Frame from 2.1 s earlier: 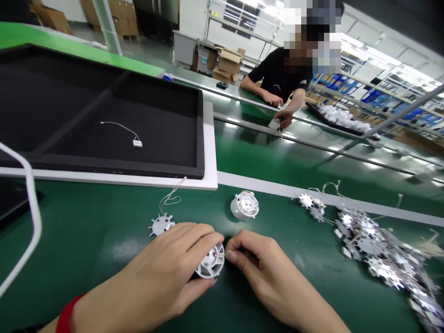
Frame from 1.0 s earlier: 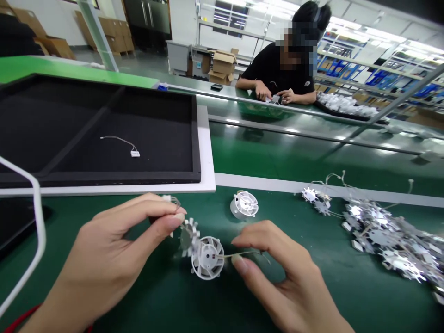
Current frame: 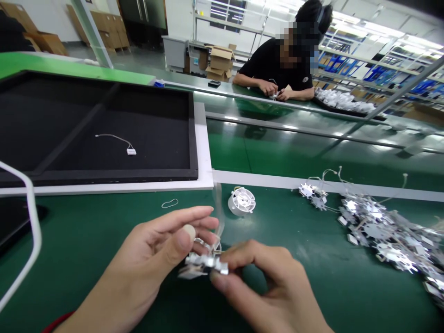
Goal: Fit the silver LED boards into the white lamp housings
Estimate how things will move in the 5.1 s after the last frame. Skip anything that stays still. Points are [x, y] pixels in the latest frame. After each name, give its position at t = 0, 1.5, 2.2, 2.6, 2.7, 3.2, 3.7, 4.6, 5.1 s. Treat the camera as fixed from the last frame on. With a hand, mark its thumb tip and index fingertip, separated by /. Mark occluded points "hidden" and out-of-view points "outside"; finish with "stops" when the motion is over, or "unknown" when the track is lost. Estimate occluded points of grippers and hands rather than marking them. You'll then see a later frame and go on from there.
silver star-shaped LED board: [203, 265] [222, 271] [215, 250] [213, 244] [212, 245] [213, 247] [218, 249] [219, 260] [218, 262]
left hand: [202, 226]/[210, 216] [230, 284]/[232, 250] [214, 236]/[203, 243] unknown
right hand: [212, 270]/[214, 277] [233, 275]/[219, 259] [228, 262]/[223, 245] [240, 250]/[225, 239] [246, 242]/[229, 238] [234, 264]/[224, 232] [230, 256]/[225, 236] [216, 279]/[213, 275] [217, 277]/[205, 291]

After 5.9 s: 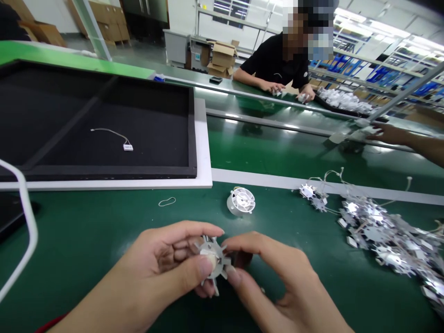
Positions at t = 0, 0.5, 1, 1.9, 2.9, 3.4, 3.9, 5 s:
silver star-shaped LED board: [213, 260] [216, 258] [218, 257] [213, 261] [209, 258] [213, 257] [261, 231] [204, 255]
left hand: [223, 240]/[223, 229] [219, 255]/[215, 259] [222, 234]/[218, 221] [218, 253]/[214, 237] [221, 244]/[214, 237] [222, 249]/[213, 237] [220, 255]/[214, 221] [210, 268]/[213, 245]
right hand: [226, 265]/[217, 257] [218, 274]/[221, 268] [209, 278]/[217, 274] [224, 256]/[222, 279] [235, 258]/[208, 265] [218, 255]/[216, 288] [255, 232]/[257, 259] [217, 246]/[217, 266]

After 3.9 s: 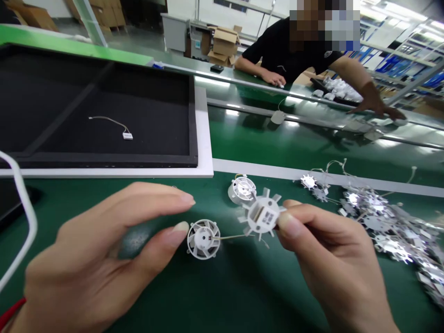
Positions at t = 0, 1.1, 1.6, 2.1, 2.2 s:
silver star-shaped LED board: [262, 216] [205, 240] stops
left hand: [221, 237]/[215, 207] [211, 252]/[214, 231] [212, 248]/[216, 229] [207, 255]/[215, 232] [206, 256]/[215, 230]
right hand: [256, 216]/[257, 242] [218, 232]/[218, 250] [233, 237]/[220, 251] [235, 237]/[219, 240] [234, 237]/[218, 237]

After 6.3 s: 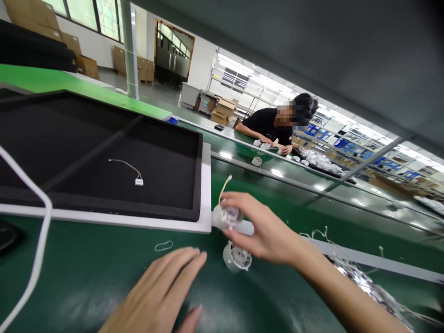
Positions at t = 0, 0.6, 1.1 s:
white round lamp housing: [228, 216] [215, 330] [218, 319]
left hand: [186, 292]/[204, 261] outside/[230, 297] [196, 328]/[223, 287]
right hand: [226, 228]/[218, 208] outside outside/[216, 296]

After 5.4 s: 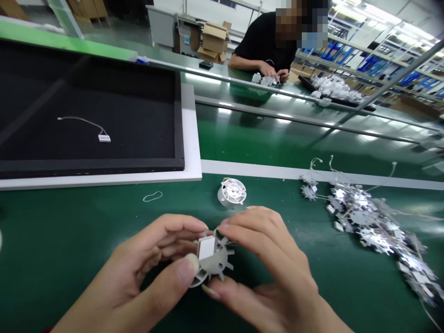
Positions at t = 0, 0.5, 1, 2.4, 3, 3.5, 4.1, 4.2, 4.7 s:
silver star-shaped LED board: [213, 256] [210, 266] [219, 272] [207, 291] [205, 264] [210, 259] [210, 259] [210, 259] [203, 262]
right hand: [203, 274]/[220, 238] [200, 287]/[216, 249] [196, 302]/[225, 254] [219, 264]/[223, 288] [220, 275]/[215, 262] [215, 277]/[215, 267] [207, 274]/[213, 267] [205, 272]/[212, 267] [221, 265]/[211, 261]

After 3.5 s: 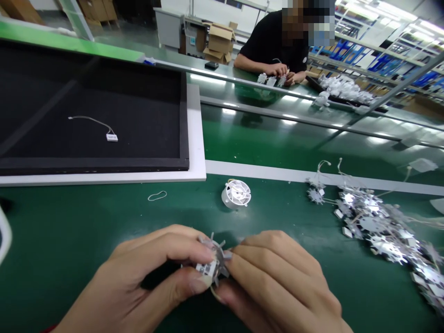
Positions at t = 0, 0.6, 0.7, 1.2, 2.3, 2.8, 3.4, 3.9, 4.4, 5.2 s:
white round lamp housing: [199, 274] [199, 274] [199, 274] [199, 274] [199, 274] [199, 274] [199, 274] [200, 265] stops
silver star-shaped LED board: [214, 261] [214, 261] [214, 261] [207, 263] [207, 266] [218, 279] [208, 259] [205, 256] [201, 264] [201, 263]
left hand: [207, 265]/[214, 269] [204, 259]/[217, 271] [208, 259]/[215, 271] [206, 259]/[191, 259] [204, 251]/[204, 258] unknown
right hand: [219, 280]/[219, 269] [211, 276]/[217, 268] [210, 273]/[216, 269] [226, 268]/[216, 263] [234, 285]/[216, 284] [218, 284]/[217, 301] [214, 262]/[207, 280] [219, 245]/[217, 266] [221, 253]/[220, 272] [223, 254]/[221, 270]

